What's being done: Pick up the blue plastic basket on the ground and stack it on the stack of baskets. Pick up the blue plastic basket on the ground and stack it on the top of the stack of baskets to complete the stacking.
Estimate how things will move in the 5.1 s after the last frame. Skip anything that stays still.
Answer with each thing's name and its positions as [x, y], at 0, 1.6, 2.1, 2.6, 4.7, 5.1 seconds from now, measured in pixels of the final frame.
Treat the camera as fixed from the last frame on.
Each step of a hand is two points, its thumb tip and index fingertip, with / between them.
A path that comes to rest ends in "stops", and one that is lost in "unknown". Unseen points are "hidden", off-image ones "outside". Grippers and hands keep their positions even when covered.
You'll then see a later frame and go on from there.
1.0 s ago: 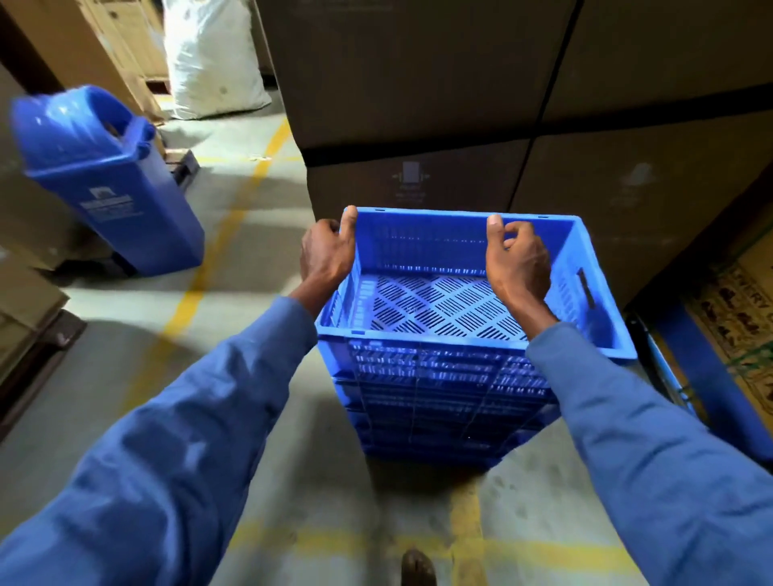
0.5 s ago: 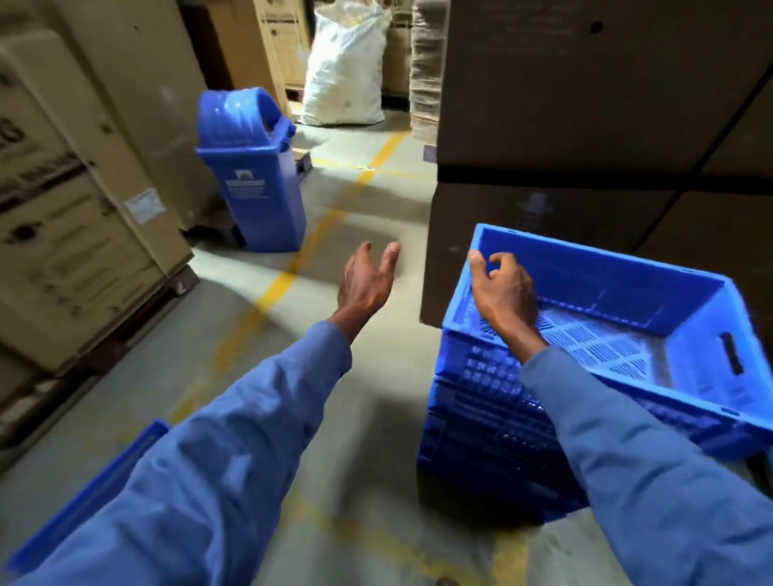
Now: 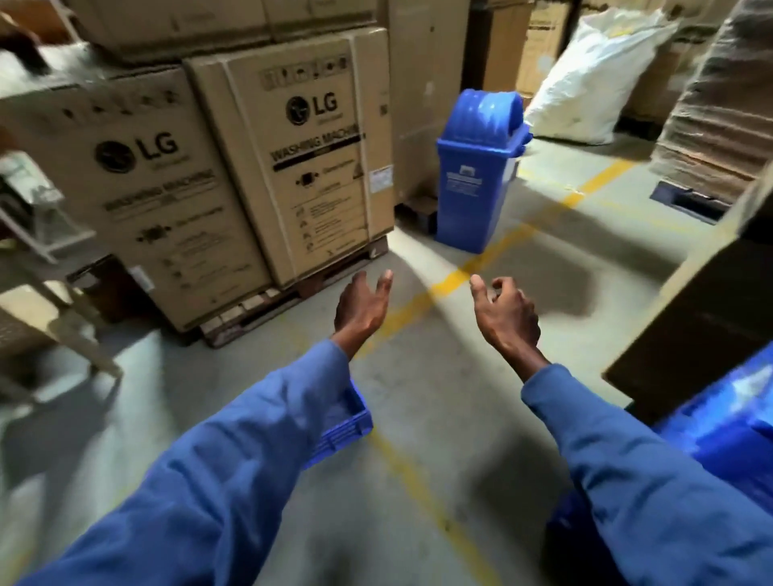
blue plastic basket: [338, 423] [296, 414] [300, 418] [292, 374] outside outside
left hand: [389, 270]/[368, 273] [246, 424]/[233, 435] [225, 427]/[226, 443] [196, 379]/[193, 398] unknown
right hand: [477, 276]/[492, 285] [331, 378]/[347, 378] unknown

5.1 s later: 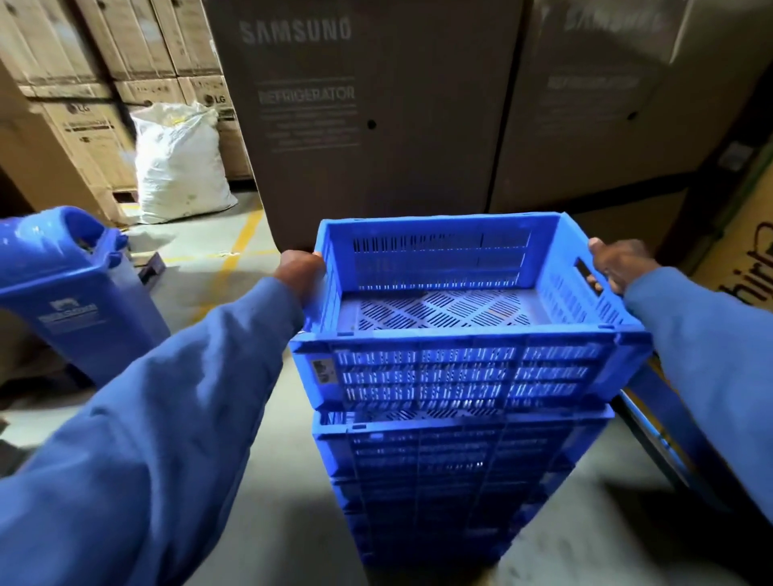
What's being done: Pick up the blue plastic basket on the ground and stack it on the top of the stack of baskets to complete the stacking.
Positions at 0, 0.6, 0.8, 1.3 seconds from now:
blue plastic basket: [461, 314] [461, 327] [453, 328] [464, 325]
left hand: [324, 260]/[326, 266] [313, 282]/[319, 282] [306, 285]/[314, 281] [319, 292]/[327, 287]

